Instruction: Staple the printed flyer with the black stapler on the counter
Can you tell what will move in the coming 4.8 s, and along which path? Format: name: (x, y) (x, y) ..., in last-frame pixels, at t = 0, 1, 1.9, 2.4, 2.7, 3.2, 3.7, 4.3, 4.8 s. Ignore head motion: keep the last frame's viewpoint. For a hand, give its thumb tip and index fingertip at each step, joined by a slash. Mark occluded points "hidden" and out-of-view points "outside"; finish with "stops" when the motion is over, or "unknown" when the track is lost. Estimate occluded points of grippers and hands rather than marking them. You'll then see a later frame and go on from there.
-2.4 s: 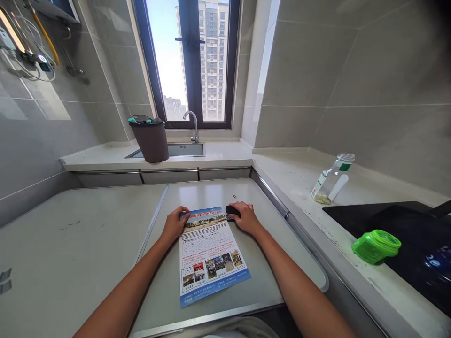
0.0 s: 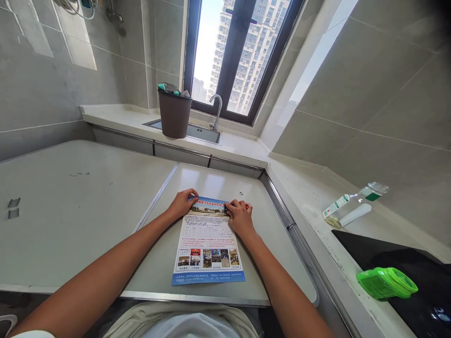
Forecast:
printed flyer: (209, 238) (207, 236) (243, 243) (246, 239) (246, 239) (243, 237) (211, 236) (178, 232) (180, 228)
black stapler: (229, 209) (209, 214) (237, 222) (242, 218) (244, 221) (244, 221) (209, 217) (179, 213) (178, 213)
left hand: (199, 198)/(198, 199) (196, 197)/(199, 194) (151, 171)/(152, 171) (132, 171)/(134, 170) (130, 172)/(132, 170) (123, 171)/(126, 182) (130, 170)/(128, 185) stops
right hand: (231, 211)/(223, 206) (214, 220)/(213, 211) (243, 228)/(238, 216) (244, 220)/(241, 210) (256, 191)/(253, 198) (239, 200)/(239, 196) (205, 195)/(204, 186) (181, 189)/(183, 175) (260, 203)/(259, 207)

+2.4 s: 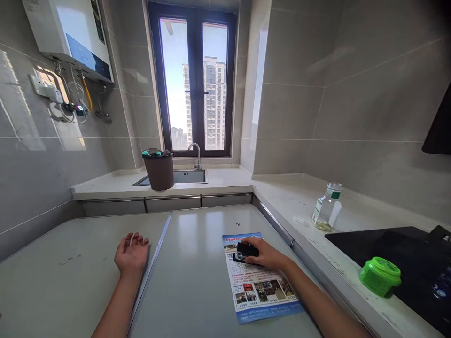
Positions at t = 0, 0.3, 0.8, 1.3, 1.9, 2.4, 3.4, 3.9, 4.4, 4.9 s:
printed flyer: (256, 276) (256, 276) (253, 275) (219, 286) (183, 292) (184, 287) (184, 287) (184, 287) (184, 287) (200, 285)
black stapler: (247, 253) (249, 255) (249, 255) (214, 263) (181, 269) (181, 269) (181, 269) (181, 269) (181, 269) (193, 268)
left hand: (129, 238)/(131, 235) (127, 240)/(129, 236) (120, 241)/(124, 251) (127, 238)/(126, 254) (131, 236)/(129, 253) (129, 237)/(128, 253) (126, 233)/(136, 226) (122, 235)/(138, 226) (151, 231)/(145, 249) (167, 234)/(161, 249)
right hand: (247, 254)/(241, 244) (249, 219)/(250, 227) (238, 233)/(237, 228) (204, 239)/(202, 229) (180, 240)/(179, 225) (259, 229)/(260, 234) (262, 230)/(263, 237) (224, 236)/(223, 242) (202, 276)/(191, 263) (206, 279)/(199, 264)

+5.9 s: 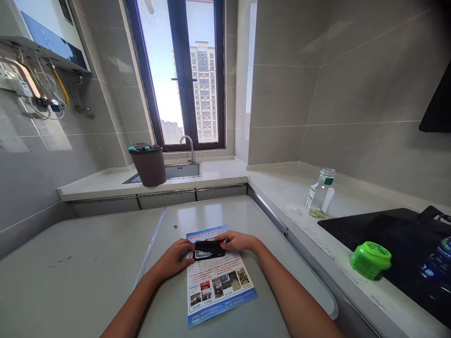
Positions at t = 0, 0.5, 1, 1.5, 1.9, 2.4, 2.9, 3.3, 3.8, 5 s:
black stapler: (209, 250) (210, 251) (209, 250) (207, 243) (205, 242) (202, 244) (211, 241) (212, 253) (202, 258) (214, 254)
left hand: (193, 260)/(196, 254) (193, 261)/(194, 255) (195, 261)/(195, 255) (192, 244)/(194, 246) (188, 236)/(190, 237) (184, 240)/(189, 236) (178, 230)/(180, 229) (186, 235)/(189, 228) (198, 251)/(200, 239) (178, 241)/(177, 231)
right hand: (222, 248)/(212, 247) (221, 247)/(211, 247) (218, 243)/(211, 242) (212, 252)/(202, 241) (216, 249)/(201, 240) (205, 244)/(196, 244) (213, 250)/(211, 240) (217, 264)/(213, 253) (195, 255)/(187, 252) (242, 221)/(235, 218)

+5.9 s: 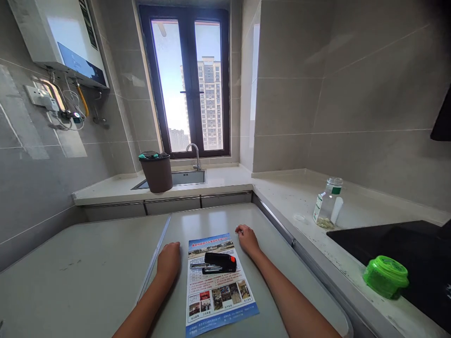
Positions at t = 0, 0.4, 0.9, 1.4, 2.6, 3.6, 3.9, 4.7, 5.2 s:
black stapler: (219, 263) (219, 263) (216, 262) (216, 263) (215, 263) (216, 263) (210, 271) (237, 234) (233, 238)
left hand: (175, 250)/(179, 254) (188, 249)/(190, 247) (195, 249)/(198, 246) (194, 248)/(199, 244) (200, 268)/(203, 267) (190, 269)/(194, 270) (197, 270)/(198, 268) (191, 248)/(196, 245) (192, 249)/(197, 245)
right hand: (241, 232)/(236, 233) (226, 233)/(224, 236) (213, 271)/(208, 257) (213, 270)/(208, 259) (213, 269)/(212, 263) (213, 268)/(211, 261) (207, 278)/(204, 267) (238, 232)/(233, 227) (232, 240)/(224, 233)

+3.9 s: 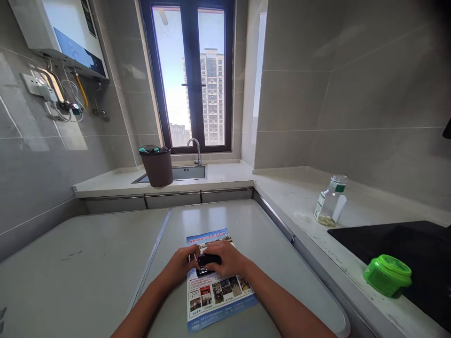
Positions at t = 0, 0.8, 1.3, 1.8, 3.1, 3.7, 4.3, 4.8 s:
printed flyer: (217, 277) (216, 279) (215, 277) (215, 277) (213, 277) (212, 283) (246, 268) (251, 270)
black stapler: (209, 264) (236, 229) (232, 233) (231, 234) (232, 235) (212, 265) (246, 257) (254, 260)
left hand: (196, 263)/(197, 261) (190, 241)/(196, 239) (191, 242)/(196, 238) (191, 242)/(196, 239) (191, 243)/(197, 239) (192, 242)/(196, 239) (191, 240)/(193, 239) (180, 233)/(181, 235)
right hand: (205, 271)/(203, 260) (237, 227)/(232, 222) (232, 235)/(223, 227) (231, 235)/(222, 229) (235, 238)/(225, 229) (218, 270)/(208, 253) (252, 262)/(242, 245) (237, 229)/(233, 225)

